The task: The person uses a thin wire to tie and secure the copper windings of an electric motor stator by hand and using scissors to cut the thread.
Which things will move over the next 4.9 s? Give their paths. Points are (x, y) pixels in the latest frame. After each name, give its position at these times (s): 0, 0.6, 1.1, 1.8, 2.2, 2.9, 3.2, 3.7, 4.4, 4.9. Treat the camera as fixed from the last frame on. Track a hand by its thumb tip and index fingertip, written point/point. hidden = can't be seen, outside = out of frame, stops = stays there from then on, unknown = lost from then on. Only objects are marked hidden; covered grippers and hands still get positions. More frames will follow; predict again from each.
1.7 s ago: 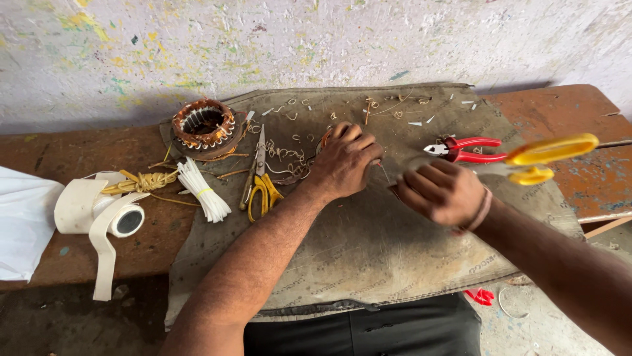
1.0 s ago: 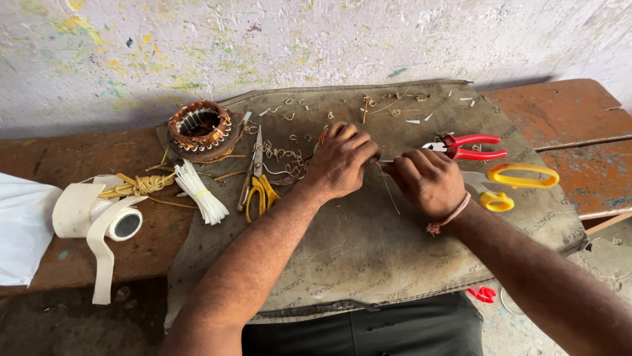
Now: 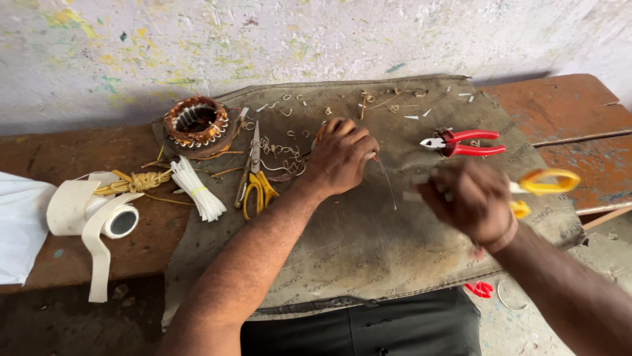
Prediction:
large yellow-handled scissors: (506, 191) (456, 167) (458, 155) (512, 187) (472, 146) (505, 178) (509, 171) (491, 168) (503, 170) (504, 170)
small copper-wound motor stator: (332, 145) (330, 145) (330, 145) (330, 144) (329, 145) (328, 145) (328, 145) (333, 145) (350, 151) (346, 140)
thin wire strand: (387, 181) (386, 181) (383, 185) (387, 181) (383, 186) (384, 178) (387, 184) (400, 165) (402, 140) (404, 140)
left hand: (367, 153)/(369, 153) (368, 151)/(369, 153) (358, 154)/(369, 147) (368, 152)/(370, 153) (356, 155)/(368, 152) (366, 153)/(369, 153) (371, 158)/(371, 151) (379, 157)/(369, 154) (385, 153)/(369, 144) (375, 154)/(368, 150)
right hand: (416, 184)/(436, 179) (407, 171)/(406, 159) (381, 164)/(391, 152) (415, 195)/(437, 185) (398, 162)/(395, 155) (404, 205)/(416, 196) (425, 174)/(438, 168) (413, 167)/(429, 168) (426, 156)/(441, 152) (425, 157)/(440, 151)

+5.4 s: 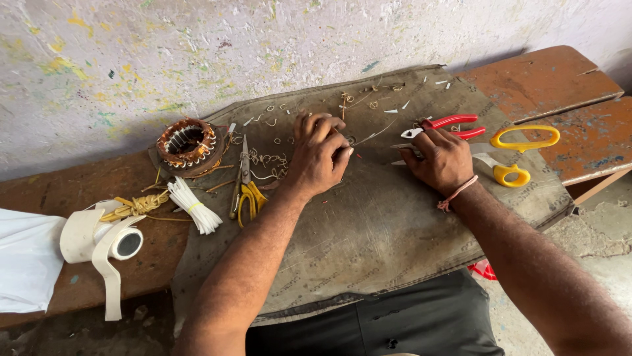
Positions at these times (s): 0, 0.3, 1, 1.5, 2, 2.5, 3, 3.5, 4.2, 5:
large yellow-handled scissors: (479, 150) (460, 170) (408, 190) (410, 188) (484, 175) (415, 181) (415, 178) (493, 170) (427, 155) (478, 162)
thin wire strand: (373, 135) (368, 127) (375, 120) (369, 120) (362, 127) (371, 120) hidden hidden hidden hidden
right hand: (403, 151)/(416, 142) (394, 155)/(410, 151) (357, 144)/(368, 154) (356, 140)/(367, 152) (404, 120)/(416, 125) (352, 148)/(368, 152) (354, 145)/(369, 150) (434, 90)/(440, 101) (353, 155)/(372, 149) (396, 149)/(411, 150)

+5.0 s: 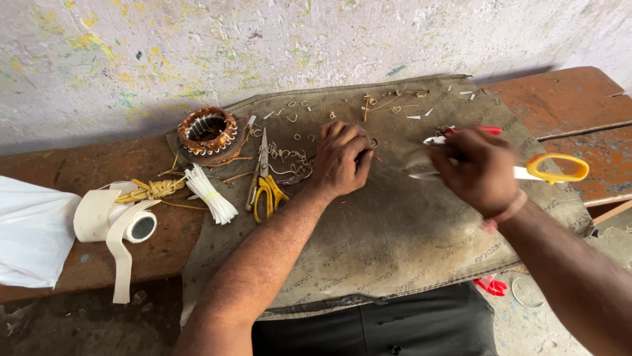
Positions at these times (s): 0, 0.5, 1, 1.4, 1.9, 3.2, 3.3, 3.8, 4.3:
large yellow-handled scissors: (512, 173) (462, 153) (505, 175) (486, 168) (464, 153) (471, 154) (484, 160) (485, 159) (465, 144)
thin wire strand: hidden (393, 189) (390, 171) (386, 185) (386, 189) (391, 188) (384, 170) (393, 185) (389, 194)
right hand: (427, 153)/(441, 155) (379, 160)/(394, 157) (408, 187)/(425, 180) (395, 163)/(416, 162) (386, 165)/(396, 161) (388, 169)/(400, 164) (395, 179)/(408, 171) (396, 164)/(411, 159) (387, 163)/(397, 161)

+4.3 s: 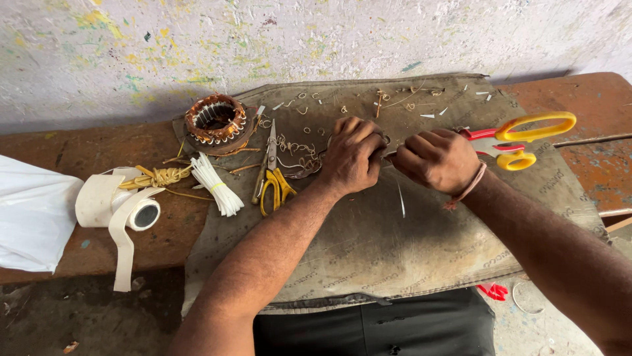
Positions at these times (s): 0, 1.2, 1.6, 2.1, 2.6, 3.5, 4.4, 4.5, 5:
large yellow-handled scissors: (484, 145) (497, 166) (499, 168) (504, 169) (506, 167) (501, 185) (495, 168) (493, 168) (500, 172)
thin wire strand: (400, 193) (430, 182) (444, 181) hidden hidden hidden hidden hidden hidden
left hand: (378, 152)/(380, 148) (394, 158)/(392, 157) (427, 173)/(422, 173) (395, 177)/(397, 172) (276, 327)/(270, 321) (278, 321)/(274, 318) (338, 218)/(337, 171) (353, 194)/(365, 132) (346, 160)/(396, 131)
right hand: (399, 161)/(410, 159) (415, 160)/(433, 159) (417, 161)/(428, 151) (417, 157)/(434, 156) (417, 156)/(433, 155) (421, 183)/(433, 182) (421, 171)/(431, 169) (422, 169)/(432, 167) (411, 163)/(415, 156)

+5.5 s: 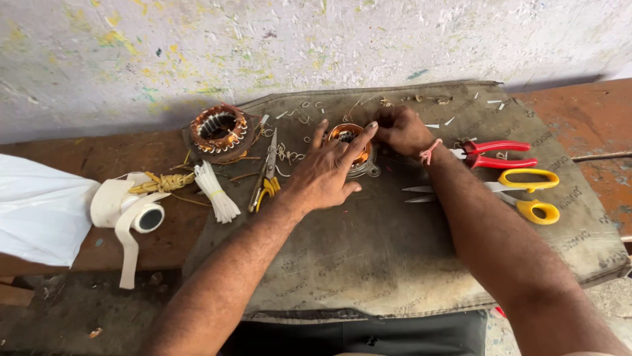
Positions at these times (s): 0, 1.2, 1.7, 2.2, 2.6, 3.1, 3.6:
small copper-wound motor stator: (350, 147) (334, 147) (333, 143) stops
left hand: (356, 186)/(371, 124) (324, 145)/(315, 108) (335, 187)/(346, 125) (347, 188)/(343, 119) (315, 148)/(320, 137) (313, 150)/(318, 142) (334, 166)/(340, 154)
right hand: (370, 130)/(369, 128) (401, 94)/(401, 88) (481, 75)/(471, 61) (396, 102)/(403, 111) (469, 78)/(467, 77) (355, 146)/(352, 119) (380, 113)/(374, 107)

